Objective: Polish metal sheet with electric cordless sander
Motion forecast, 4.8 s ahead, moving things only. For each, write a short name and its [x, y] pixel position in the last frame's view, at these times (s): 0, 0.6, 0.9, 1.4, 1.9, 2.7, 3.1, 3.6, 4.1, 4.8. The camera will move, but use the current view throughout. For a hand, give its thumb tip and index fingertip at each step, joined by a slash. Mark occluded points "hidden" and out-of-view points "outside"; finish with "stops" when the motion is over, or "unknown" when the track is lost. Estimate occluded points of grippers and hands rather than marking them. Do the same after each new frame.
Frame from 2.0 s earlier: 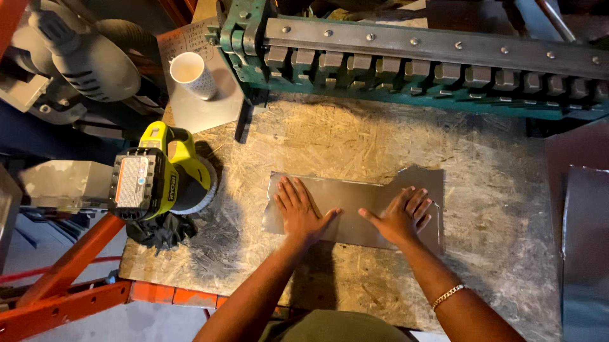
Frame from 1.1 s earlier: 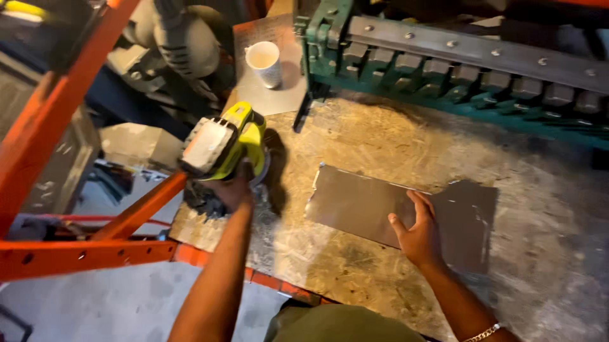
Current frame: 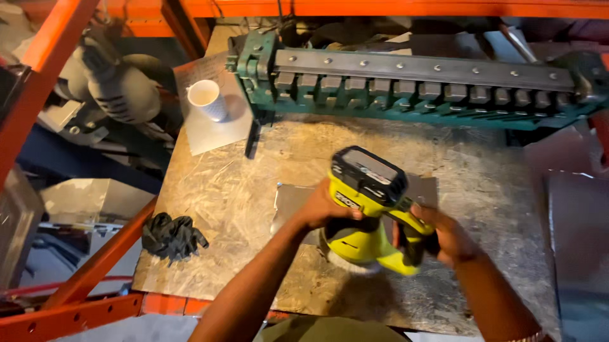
yellow-green Ryobi cordless sander: [371, 211] [414, 230] [414, 232] [413, 228] [416, 227] [452, 240] [438, 223] [444, 202] [445, 208] [453, 229]
left hand: [364, 221]/[363, 194] [380, 187]/[415, 202] [388, 183]/[410, 218] [388, 181]/[408, 216] [392, 180]/[409, 208] [328, 235]/[322, 204] [325, 240]/[321, 206] stops
right hand: [410, 206]/[397, 222] [435, 229]/[414, 236] [429, 226]/[410, 236] [429, 217]/[412, 230] [433, 217]/[416, 230] [462, 274]/[455, 292] [438, 258]/[435, 269] [444, 228]/[439, 244] [448, 234]/[441, 249] [452, 262]/[442, 274]

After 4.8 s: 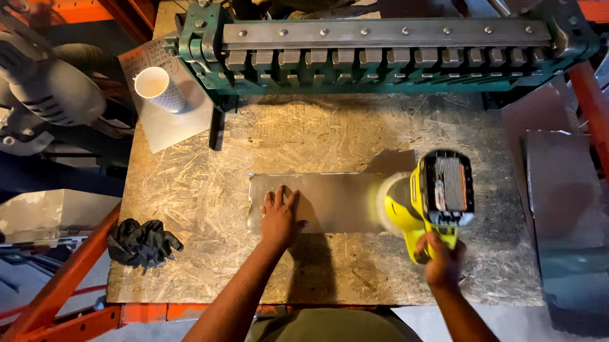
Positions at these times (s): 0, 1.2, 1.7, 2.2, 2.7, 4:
yellow-green Ryobi cordless sander: [430, 201] [426, 156] [431, 184] [425, 208] [414, 169] [412, 174]
right hand: [431, 234]/[423, 247] [422, 196]/[427, 195] [429, 229]/[433, 222] [420, 255]/[425, 254] [404, 214]/[410, 210] [405, 220]/[407, 215]

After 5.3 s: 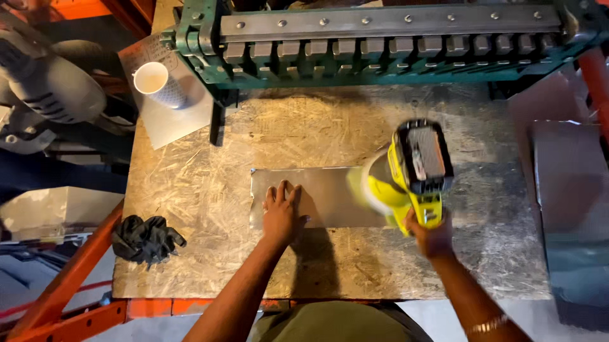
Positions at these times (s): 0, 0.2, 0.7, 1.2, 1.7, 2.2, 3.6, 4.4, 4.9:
yellow-green Ryobi cordless sander: [413, 174] [419, 197] [435, 167] [442, 161] [419, 168] [441, 194] [420, 187] [423, 164] [413, 193]
right hand: [405, 215]/[413, 215] [410, 244]/[417, 244] [425, 211]/[431, 208] [430, 206]/[434, 202] [407, 210]/[410, 209] [424, 239]/[427, 238] [416, 233]/[421, 231] [410, 208]/[416, 206] [398, 236]/[410, 237]

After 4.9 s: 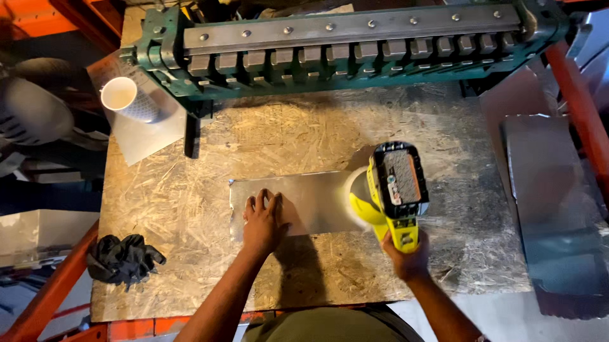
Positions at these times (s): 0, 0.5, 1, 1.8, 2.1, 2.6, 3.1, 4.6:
yellow-green Ryobi cordless sander: [391, 194] [373, 200] [376, 202] [408, 186] [402, 155] [407, 201] [390, 178] [404, 180]
right hand: [379, 237]/[390, 238] [369, 247]/[374, 249] [368, 250]/[371, 251] [400, 230]/[404, 229] [389, 197]/[396, 198] [396, 245]/[400, 243] [378, 221]/[384, 221] [396, 224]/[399, 225]

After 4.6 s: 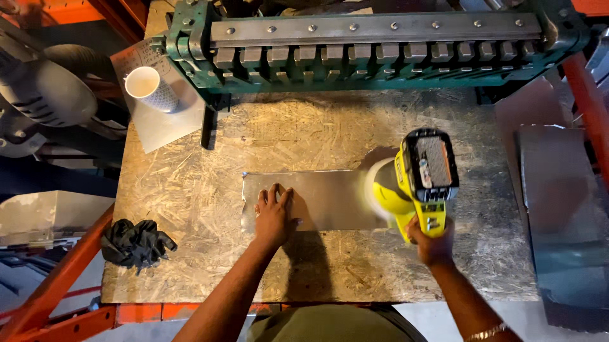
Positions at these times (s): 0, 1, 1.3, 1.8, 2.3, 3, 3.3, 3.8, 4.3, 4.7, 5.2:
yellow-green Ryobi cordless sander: [417, 181] [416, 200] [407, 173] [423, 166] [430, 205] [383, 192] [387, 189] [384, 191] [379, 197] [379, 181] [375, 194]
left hand: [300, 223]/[290, 190] [299, 222]/[290, 189] [298, 222]/[290, 190] [300, 222]/[291, 190] [299, 222]/[291, 189] [298, 221]/[290, 189] [299, 221]/[290, 189] [299, 220]/[290, 189] [300, 221]/[290, 189] [299, 221]/[290, 189] [285, 214]/[290, 189]
right hand: [407, 224]/[411, 225] [403, 246]/[409, 246] [396, 218]/[400, 217] [408, 208]/[413, 207] [414, 251]/[419, 251] [377, 237]/[384, 235] [379, 233]/[387, 236] [380, 236]/[386, 237] [380, 244]/[384, 241] [369, 225]/[376, 220] [373, 241]/[379, 238]

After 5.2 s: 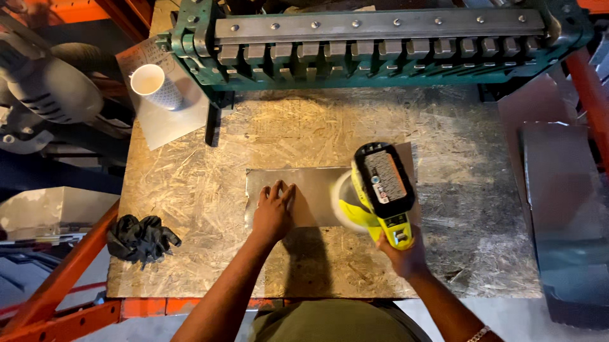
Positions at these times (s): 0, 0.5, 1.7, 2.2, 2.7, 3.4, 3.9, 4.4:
yellow-green Ryobi cordless sander: [377, 192] [350, 186] [345, 187] [329, 180] [332, 177] [342, 177] [344, 178] [300, 184]
left hand: [287, 212]/[292, 187] [288, 214]/[283, 186] [282, 213]/[272, 193] [277, 220]/[271, 192] [347, 232]/[335, 212] [347, 223]/[342, 224] [352, 221]/[348, 222] [309, 228]/[304, 231]
right hand: [375, 239]/[381, 235] [352, 233]/[361, 228] [343, 233]/[351, 227] [331, 230]/[334, 225] [328, 227]/[330, 216] [382, 216]/[386, 175] stops

